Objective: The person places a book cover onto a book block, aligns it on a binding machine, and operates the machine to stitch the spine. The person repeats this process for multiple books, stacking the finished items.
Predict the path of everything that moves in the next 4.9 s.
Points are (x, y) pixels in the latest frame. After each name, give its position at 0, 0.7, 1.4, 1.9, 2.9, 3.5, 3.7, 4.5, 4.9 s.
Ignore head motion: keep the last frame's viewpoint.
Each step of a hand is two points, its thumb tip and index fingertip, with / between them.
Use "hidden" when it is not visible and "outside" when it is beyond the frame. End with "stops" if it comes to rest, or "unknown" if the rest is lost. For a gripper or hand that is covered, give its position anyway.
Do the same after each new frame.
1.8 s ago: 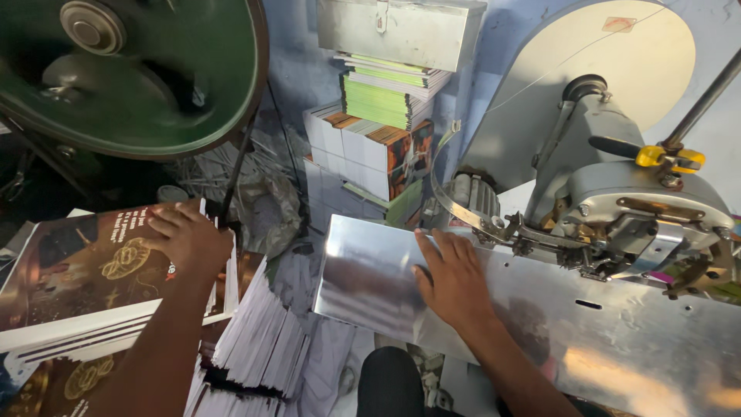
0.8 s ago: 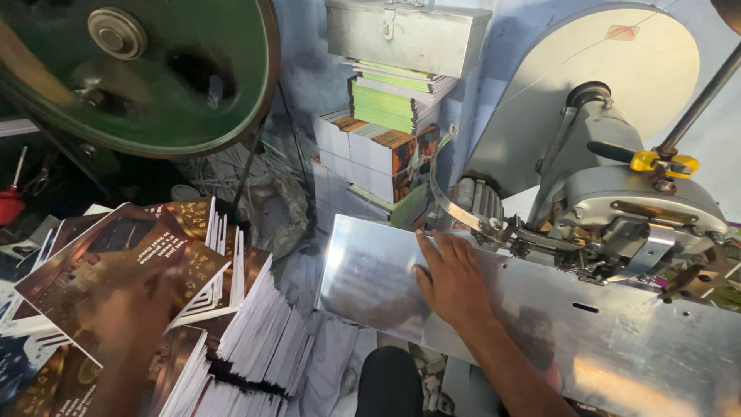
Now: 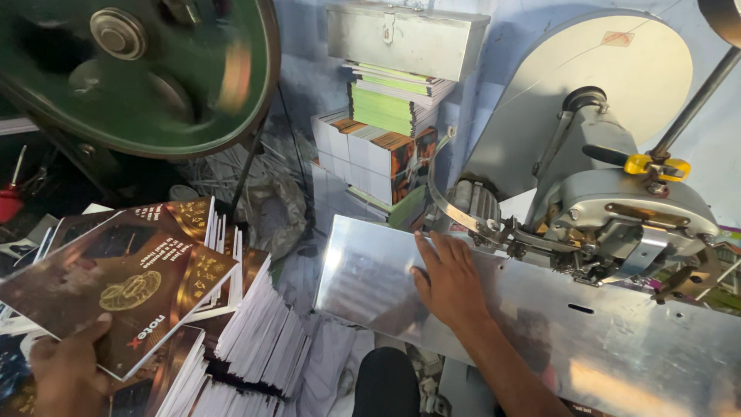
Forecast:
brown notebook with glossy cover: (118, 290) (300, 348) (412, 330) (447, 335) (422, 342) (403, 313) (404, 309) (333, 273) (348, 254)
left hand: (103, 317)/(87, 318) (271, 351)/(288, 305) (365, 301)/(393, 257) (393, 312)/(413, 289) (345, 368)/(351, 344) (326, 346)/(327, 314) (322, 340)/(326, 315) (188, 276)/(236, 268) (261, 247)/(268, 227)
right hand: (414, 272)/(420, 234) (420, 301)/(423, 268) (480, 330)/(469, 307) (510, 343)/(499, 327) (513, 346)/(495, 328) (510, 396)/(500, 338) (498, 410)/(491, 351) (411, 364)/(401, 342) (417, 294)/(407, 284)

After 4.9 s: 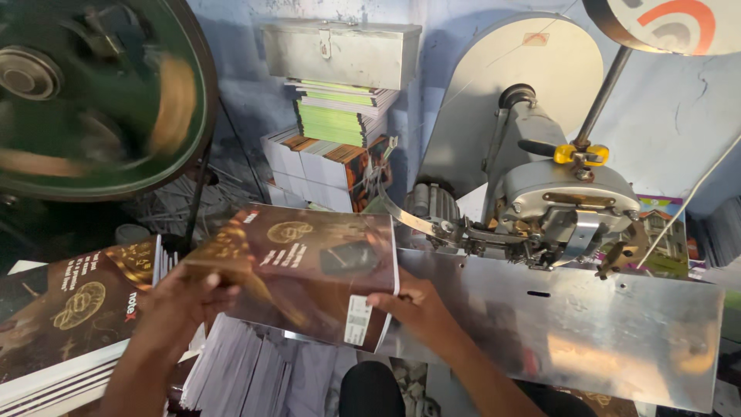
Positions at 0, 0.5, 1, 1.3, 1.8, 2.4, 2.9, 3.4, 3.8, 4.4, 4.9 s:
brown notebook with glossy cover: (303, 272) (339, 291) (365, 299) (388, 305) (437, 311) (471, 314) (488, 318) (492, 317) (496, 321) (527, 325) (540, 325)
left hand: (215, 277)/(221, 255) (281, 245)/(281, 243) (314, 249)/(292, 253) (335, 253)/(312, 256) (379, 259)/(354, 261) (414, 262)/(386, 260) (429, 267)/(401, 259) (432, 267)/(402, 259) (436, 272)/(423, 247) (460, 285)/(451, 262) (474, 289)/(464, 252)
right hand: (375, 301)/(367, 293) (411, 263)/(410, 279) (438, 267)/(445, 287) (462, 273)/(469, 291) (516, 277)/(524, 291) (553, 288)/(574, 300) (571, 294)/(572, 260) (574, 294)/(576, 260) (573, 297)/(577, 261) (554, 294)/(571, 262) (571, 293)/(590, 262)

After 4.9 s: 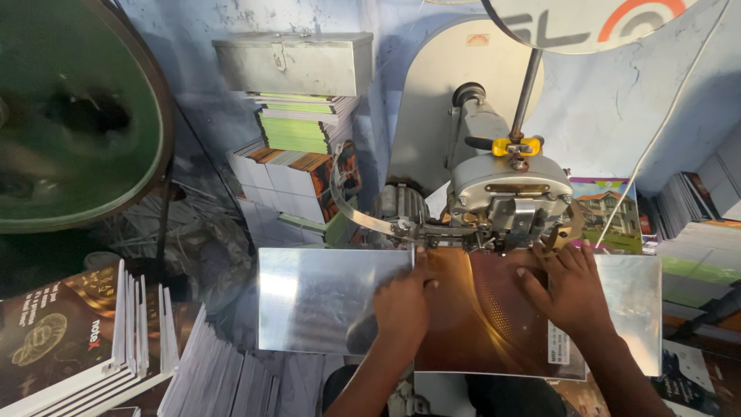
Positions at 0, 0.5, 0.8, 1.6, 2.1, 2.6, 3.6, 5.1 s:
brown notebook with glossy cover: (498, 310) (503, 312) (508, 312) (516, 311) stops
yellow and black pliers: (504, 146) (504, 146) (504, 146) (504, 146) (507, 148) (525, 141) (494, 274) (447, 294)
left hand: (434, 283)/(422, 249) (437, 284)/(433, 263) (443, 283)/(434, 255) (451, 287)/(437, 251) (450, 290)/(438, 250) (452, 292)/(440, 250) (437, 265)/(477, 287) (461, 305)/(457, 314)
right hand: (523, 276)/(539, 245) (529, 275)/(546, 255) (526, 275)/(540, 241) (589, 184)/(595, 155) (534, 163)/(527, 138) (546, 151)/(546, 130) (532, 263)/(511, 250) (461, 275)/(455, 271)

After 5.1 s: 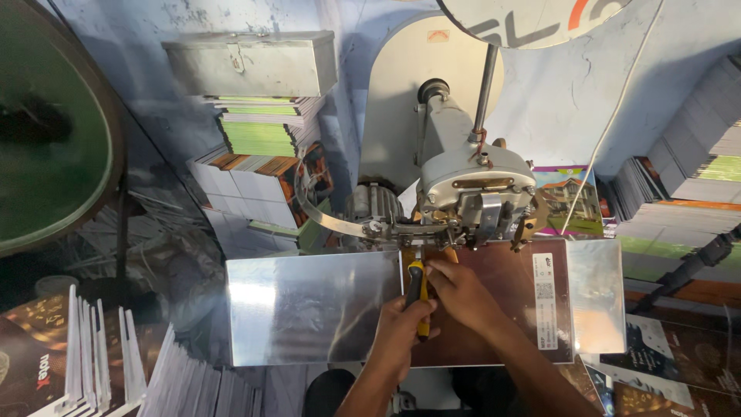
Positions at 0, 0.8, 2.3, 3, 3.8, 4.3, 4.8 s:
left hand: (431, 302)/(428, 311) (439, 294)/(442, 292) (436, 304)/(433, 299) (439, 296)/(436, 297) (440, 293)/(440, 285) (440, 291)/(443, 282) (436, 297)/(443, 289)
right hand: (430, 271)/(424, 268) (441, 276)/(429, 272) (443, 271)/(433, 264) (450, 255)/(435, 254) (469, 254)/(451, 252) (466, 257)/(445, 253) (459, 260)/(440, 255)

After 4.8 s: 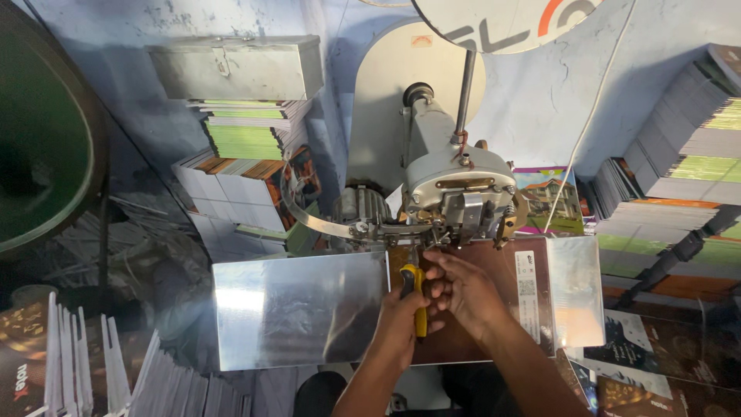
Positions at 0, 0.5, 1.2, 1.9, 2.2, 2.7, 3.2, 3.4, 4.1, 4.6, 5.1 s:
yellow and black pliers: (413, 290) (406, 302) (386, 366) (391, 356) (403, 315) (406, 283) (402, 279) (404, 280) (414, 277) stops
left hand: (425, 298)/(431, 290) (418, 308)/(418, 297) (397, 385)/(402, 376) (403, 373)/(405, 361) (419, 335)/(416, 322) (424, 299)/(424, 287) (419, 295)/(419, 281) (421, 298)/(422, 288) (428, 295)/(425, 284) stops
right hand: (447, 260)/(428, 256) (452, 258)/(433, 254) (414, 266)/(397, 261) (411, 269)/(397, 260) (422, 273)/(412, 267) (417, 276)/(408, 264) (403, 273)/(394, 267) (405, 274)/(397, 266) (417, 273)/(404, 268) stops

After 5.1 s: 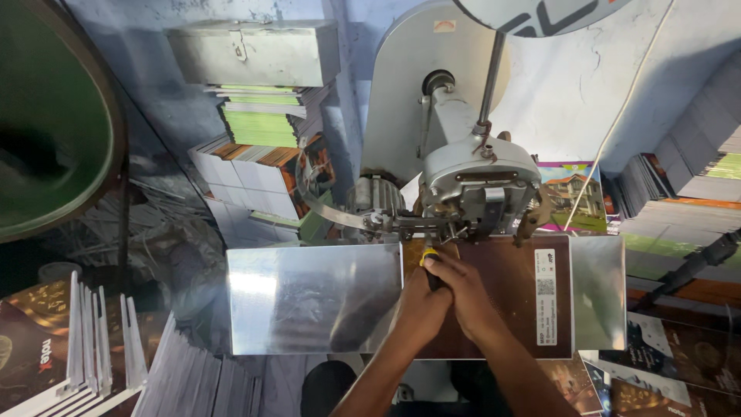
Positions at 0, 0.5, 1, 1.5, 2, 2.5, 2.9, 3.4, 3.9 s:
left hand: (446, 288)/(443, 281) (444, 287)/(438, 275) (446, 287)/(439, 273) (446, 285)/(437, 270) (444, 285)/(433, 268) (444, 286)/(435, 271) (447, 285)/(436, 266) stops

